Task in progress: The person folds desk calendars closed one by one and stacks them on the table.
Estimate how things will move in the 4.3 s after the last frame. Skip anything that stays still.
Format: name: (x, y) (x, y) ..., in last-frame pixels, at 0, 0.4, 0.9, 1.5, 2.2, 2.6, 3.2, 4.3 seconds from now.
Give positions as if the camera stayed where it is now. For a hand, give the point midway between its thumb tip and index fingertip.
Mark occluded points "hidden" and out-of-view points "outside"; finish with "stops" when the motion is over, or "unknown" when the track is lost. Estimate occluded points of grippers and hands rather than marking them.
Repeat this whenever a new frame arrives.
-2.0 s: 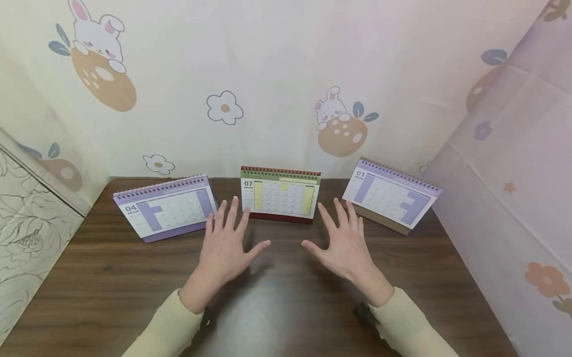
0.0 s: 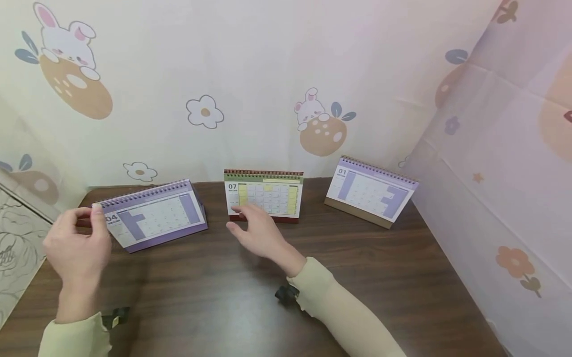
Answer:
left hand: (98, 211) (85, 208) (92, 207) (98, 206) (100, 206) (103, 203) (103, 198) (99, 197)
right hand: (236, 216) (222, 203) (202, 193) (196, 187) (197, 186) (194, 184) (192, 181) (192, 179)

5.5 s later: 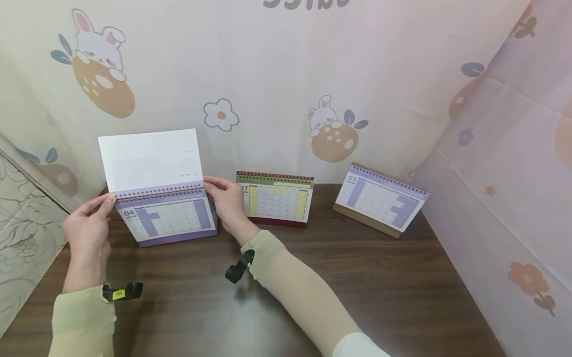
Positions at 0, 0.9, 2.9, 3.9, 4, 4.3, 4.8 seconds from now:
purple 2027 desk calendar: (164, 208) (164, 208) (156, 218) (166, 216) stops
left hand: (118, 194) (116, 195) (116, 199) (122, 200) (123, 200) (125, 202) (129, 205)
right hand: (208, 182) (208, 181) (210, 189) (213, 194) (215, 195) (215, 197) (213, 200)

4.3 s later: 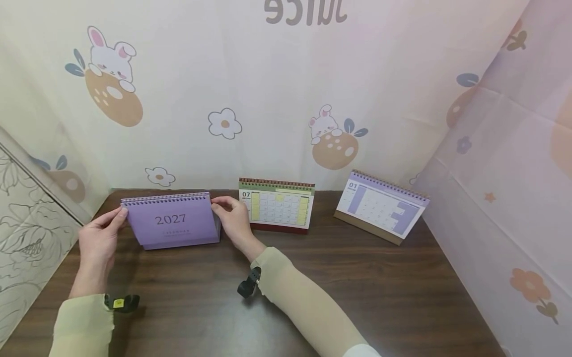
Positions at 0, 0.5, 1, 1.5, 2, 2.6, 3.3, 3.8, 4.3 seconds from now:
purple 2027 desk calendar: (171, 221) (171, 221) (171, 221) (170, 222) (168, 225) (174, 233) (205, 244) (234, 249) (262, 252)
left hand: (131, 208) (135, 211) (136, 212) (132, 214) (128, 218) (135, 228) (165, 241) (196, 244) (226, 245)
right hand: (218, 203) (216, 206) (216, 209) (215, 210) (215, 211) (224, 219) (255, 230) (286, 236) (315, 243)

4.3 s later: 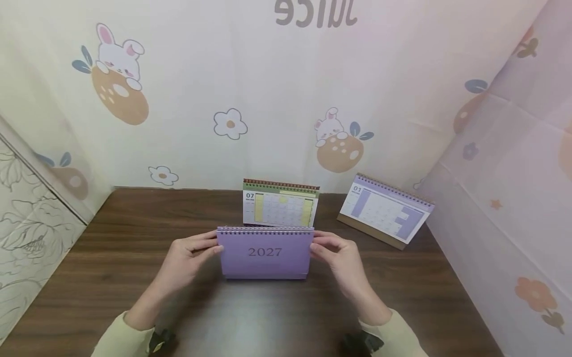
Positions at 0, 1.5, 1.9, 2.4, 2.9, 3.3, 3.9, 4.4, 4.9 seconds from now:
purple 2027 desk calendar: (265, 254) (274, 260) (275, 260) (276, 260) (276, 261) (276, 261) (274, 271) (274, 277) (273, 281)
left hand: (230, 247) (240, 268) (240, 270) (240, 268) (241, 269) (241, 267) (242, 268) (244, 271) (246, 272)
right hand: (319, 246) (323, 272) (323, 272) (326, 271) (328, 272) (328, 271) (325, 272) (322, 276) (319, 280)

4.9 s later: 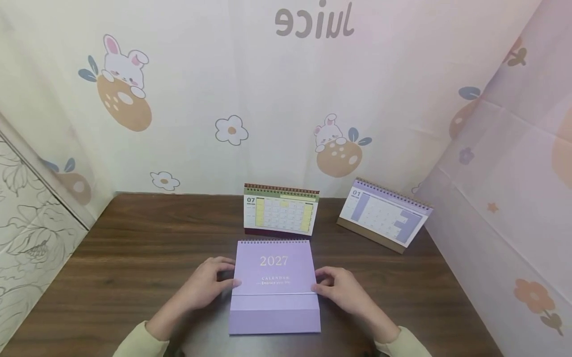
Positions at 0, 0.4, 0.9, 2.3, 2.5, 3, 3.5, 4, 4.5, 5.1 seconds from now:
left hand: (247, 277) (247, 277) (246, 275) (263, 314) (262, 313) (265, 303) (247, 283) (246, 288) (247, 290) (243, 292)
right hand: (320, 284) (321, 284) (322, 281) (309, 316) (308, 317) (307, 312) (322, 284) (321, 292) (321, 294) (321, 299)

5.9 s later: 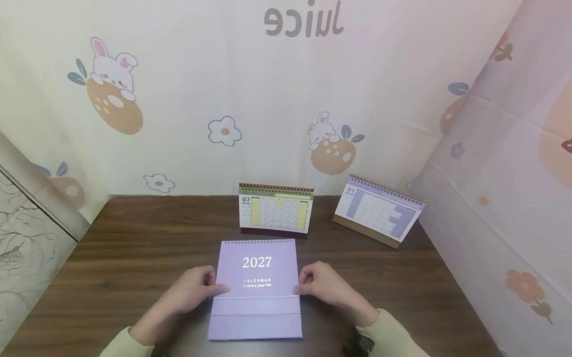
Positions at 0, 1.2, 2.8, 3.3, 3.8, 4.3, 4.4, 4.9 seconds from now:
purple 2027 desk calendar: (256, 288) (189, 291) (161, 293) stops
left hand: (227, 290) (162, 288) (138, 271) (192, 251) (225, 232) (232, 205) (235, 201) (245, 196)
right hand: (306, 293) (239, 295) (213, 289) (228, 273) (266, 251) (316, 228) (325, 227) (326, 214)

